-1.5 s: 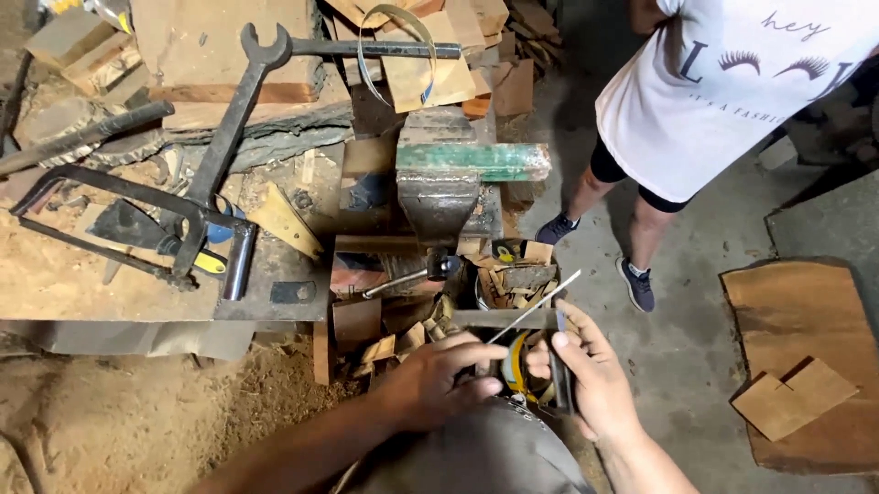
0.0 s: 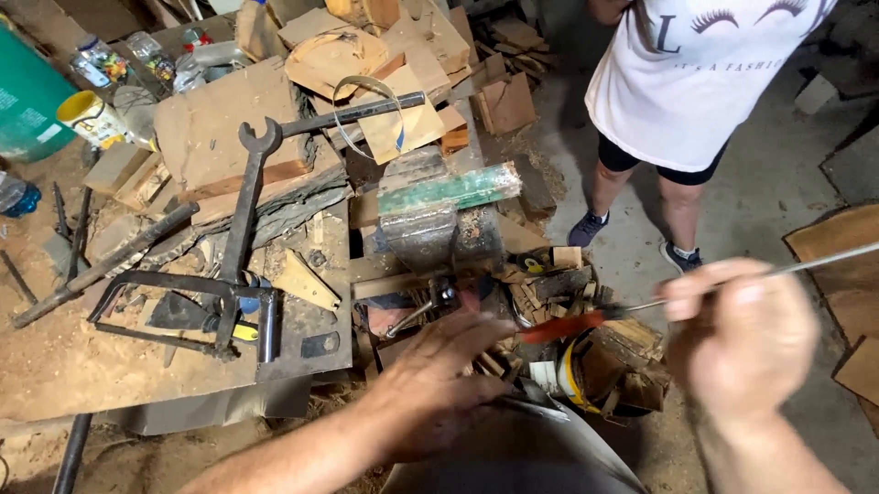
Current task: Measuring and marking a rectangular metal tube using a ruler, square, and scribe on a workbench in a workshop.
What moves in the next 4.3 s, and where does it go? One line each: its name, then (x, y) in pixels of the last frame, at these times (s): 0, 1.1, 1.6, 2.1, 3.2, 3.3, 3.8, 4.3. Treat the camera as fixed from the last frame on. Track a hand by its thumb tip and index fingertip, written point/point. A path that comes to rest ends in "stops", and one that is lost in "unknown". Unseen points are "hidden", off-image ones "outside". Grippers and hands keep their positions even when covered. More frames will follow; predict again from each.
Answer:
dark metal L-shaped square: (529, 405) (486, 206) (486, 204) (484, 203) (475, 196) stops
orange-handled scribe: (659, 302) (587, 377) (562, 356) (557, 340) (515, 288) (514, 287) (500, 277) (498, 275)
left hand: (499, 389)/(509, 325) (449, 198)/(439, 189) (464, 198)/(448, 190) (459, 199)/(452, 186) (455, 193)/(444, 182) stops
right hand: (747, 277)/(701, 276) (567, 337)/(560, 365) (545, 323)/(549, 364) (548, 293)/(525, 295) (514, 242)/(486, 251) (511, 242)/(486, 249) (500, 234)/(473, 244) (499, 234)/(474, 243)

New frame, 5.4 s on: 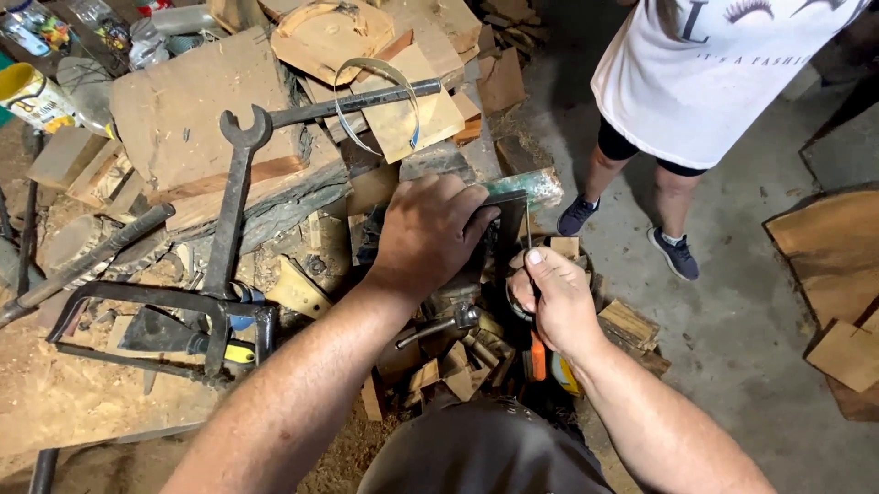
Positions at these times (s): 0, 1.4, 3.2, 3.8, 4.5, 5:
orange-handled scribe: (534, 299) (572, 377) (570, 382) (573, 334) (551, 323) (549, 303)
left hand: (491, 209)/(482, 194) (493, 212)/(474, 211) (498, 222)/(484, 195) stops
right hand: (532, 251)/(510, 267) (560, 320)/(542, 342) (570, 396)/(557, 392) (567, 322)/(544, 338) (557, 278)/(523, 282) (545, 261)/(518, 278)

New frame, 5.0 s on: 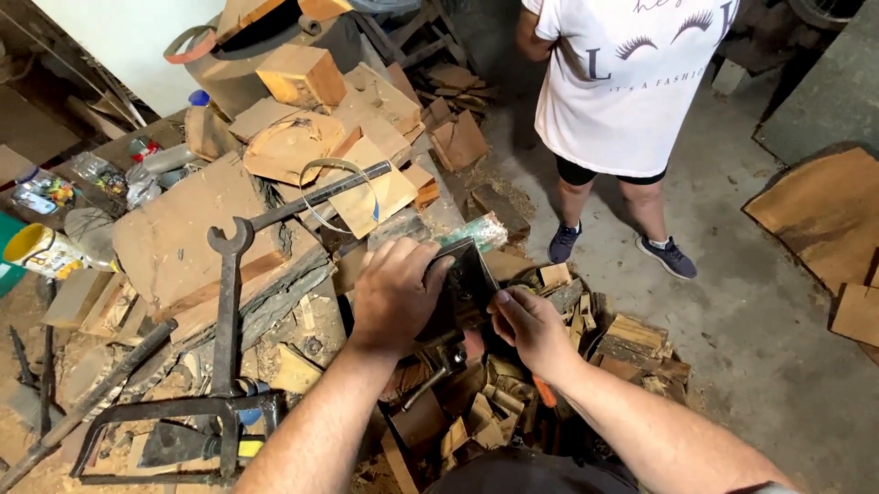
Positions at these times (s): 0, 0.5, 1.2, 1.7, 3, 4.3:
dark metal L-shaped square: (468, 258) (467, 258) (466, 264) (470, 264) (466, 271) (557, 408)
orange-handled scribe: (516, 329) (517, 327) (574, 394) (530, 345) (562, 389) hidden
left hand: (453, 259)/(437, 250) (450, 261)/(438, 252) (449, 261)/(437, 257) (458, 262)/(440, 254) (453, 266)/(441, 256) (555, 422)/(541, 395)
right hand: (503, 293)/(484, 313) (504, 290)/(487, 314) (543, 343)/(539, 367) (511, 294)/(494, 325) (531, 337)/(531, 371) (672, 401)/(676, 405)

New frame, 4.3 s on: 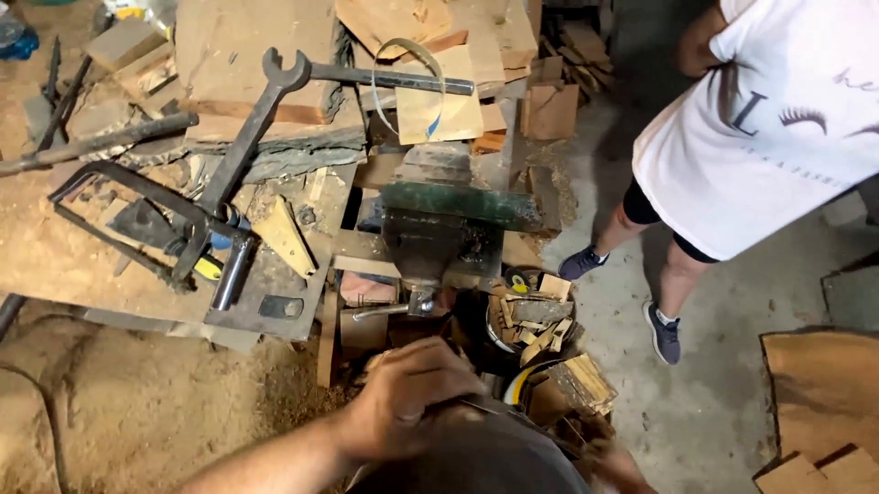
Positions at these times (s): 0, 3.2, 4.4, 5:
dark metal L-shaped square: (488, 408) (37, 248) stops
orange-handled scribe: hidden hidden (163, 210) (152, 186)
left hand: (476, 413)/(479, 382) (133, 310)/(159, 317) (82, 266)/(103, 251) (162, 237)/(152, 212)

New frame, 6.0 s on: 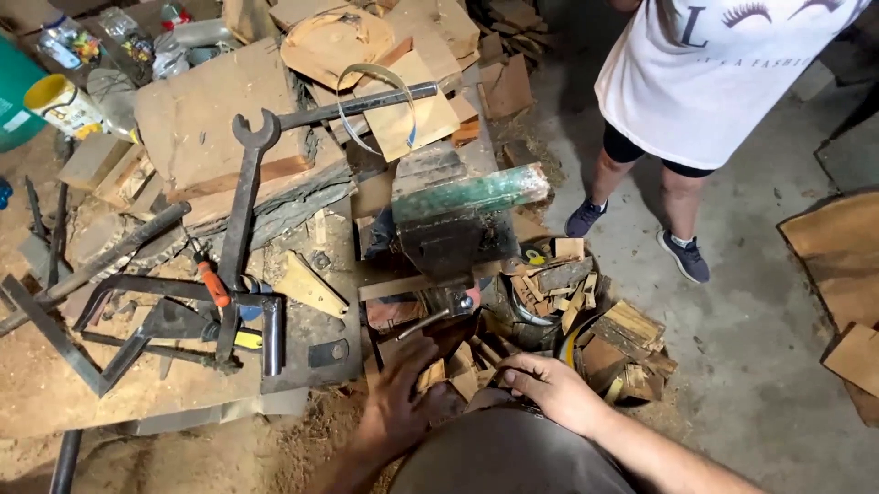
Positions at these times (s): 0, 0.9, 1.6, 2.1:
left hand: (440, 384)/(433, 346) (528, 362)/(524, 349) (574, 307)/(558, 288) (558, 276)/(541, 261)
right hand: (506, 372)/(494, 373) (604, 335)/(586, 335) (659, 313)/(641, 315) (671, 303)/(649, 311)

